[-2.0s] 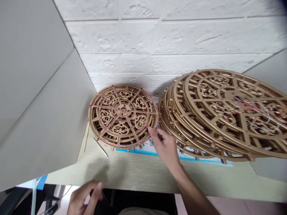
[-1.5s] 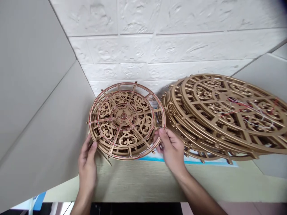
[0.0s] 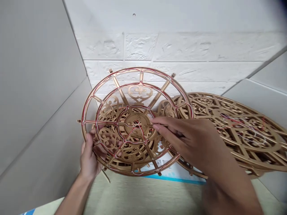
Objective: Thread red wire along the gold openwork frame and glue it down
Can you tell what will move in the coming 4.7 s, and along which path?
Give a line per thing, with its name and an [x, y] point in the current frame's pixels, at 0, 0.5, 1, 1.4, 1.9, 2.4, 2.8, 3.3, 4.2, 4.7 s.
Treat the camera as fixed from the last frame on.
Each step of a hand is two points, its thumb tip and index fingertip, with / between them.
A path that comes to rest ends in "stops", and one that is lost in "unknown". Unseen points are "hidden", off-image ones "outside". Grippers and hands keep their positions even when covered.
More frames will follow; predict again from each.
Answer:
round gold openwork frame with red wire: [137, 122] [139, 125] [142, 126] [138, 123] [137, 124] [135, 120] [131, 114] [132, 114] [128, 116] [130, 117]
left hand: [93, 132]/[100, 129] [94, 133]/[102, 130] [97, 133]/[104, 129] [96, 133]/[104, 127] [93, 133]/[105, 128] [93, 132]/[104, 124] [93, 130]/[102, 119] [97, 130]/[103, 117] [93, 129]/[101, 117] [91, 133]/[100, 123]
right hand: [155, 124]/[150, 126] [157, 128]/[154, 130] [159, 130]/[157, 132] [153, 156]/[154, 168] unknown

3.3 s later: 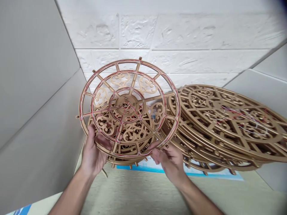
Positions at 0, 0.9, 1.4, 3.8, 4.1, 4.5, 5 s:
round gold openwork frame with red wire: [128, 107] [124, 110] [127, 111] [129, 120] [126, 117] [122, 113] [122, 110]
left hand: [92, 125]/[98, 112] [87, 125]/[96, 112] [85, 128]/[95, 118] [89, 128]/[92, 124] unknown
right hand: [153, 149]/[148, 151] [173, 146]/[167, 161] [147, 99]/[151, 109] [196, 80]/[183, 96] [180, 86]/[185, 82] [192, 96]/[199, 93] [170, 142]/[164, 145]

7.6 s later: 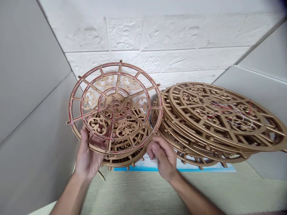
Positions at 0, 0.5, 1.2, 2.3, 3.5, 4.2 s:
round gold openwork frame with red wire: [115, 106] [122, 104] [132, 112] [142, 106] [137, 111] [136, 110]
left hand: [87, 128]/[91, 117] [106, 137]/[97, 117] [116, 148]/[112, 123] [113, 137]/[109, 133] [107, 144]/[100, 134] [144, 130]/[149, 121]
right hand: [152, 143]/[145, 145] [156, 136]/[150, 140] [161, 138]/[149, 129] [157, 136]/[145, 130] [154, 139]/[142, 123] [156, 141]/[143, 122]

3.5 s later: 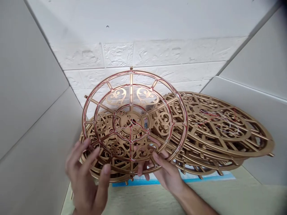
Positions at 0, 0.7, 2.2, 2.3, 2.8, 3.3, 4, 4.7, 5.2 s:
left hand: [104, 158]/[97, 148] [140, 142]/[144, 132] [141, 140]/[146, 134] [141, 140]/[145, 133] [140, 141]/[146, 133] [139, 140]/[144, 132] [140, 140]/[143, 132] [142, 142]/[145, 133] [142, 142]/[146, 133]

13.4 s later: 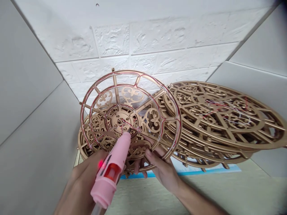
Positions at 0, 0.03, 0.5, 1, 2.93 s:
pink hot glue gun: [112, 169] [112, 169] [105, 165] [95, 157] hidden
left hand: [114, 169]/[111, 173] [113, 170]/[111, 173] [114, 164]/[107, 176] [110, 161]/[101, 182] unknown
right hand: [145, 149]/[132, 145] [145, 149]/[132, 144] [145, 150]/[131, 147] [143, 153]/[131, 144] [147, 147]/[133, 137]

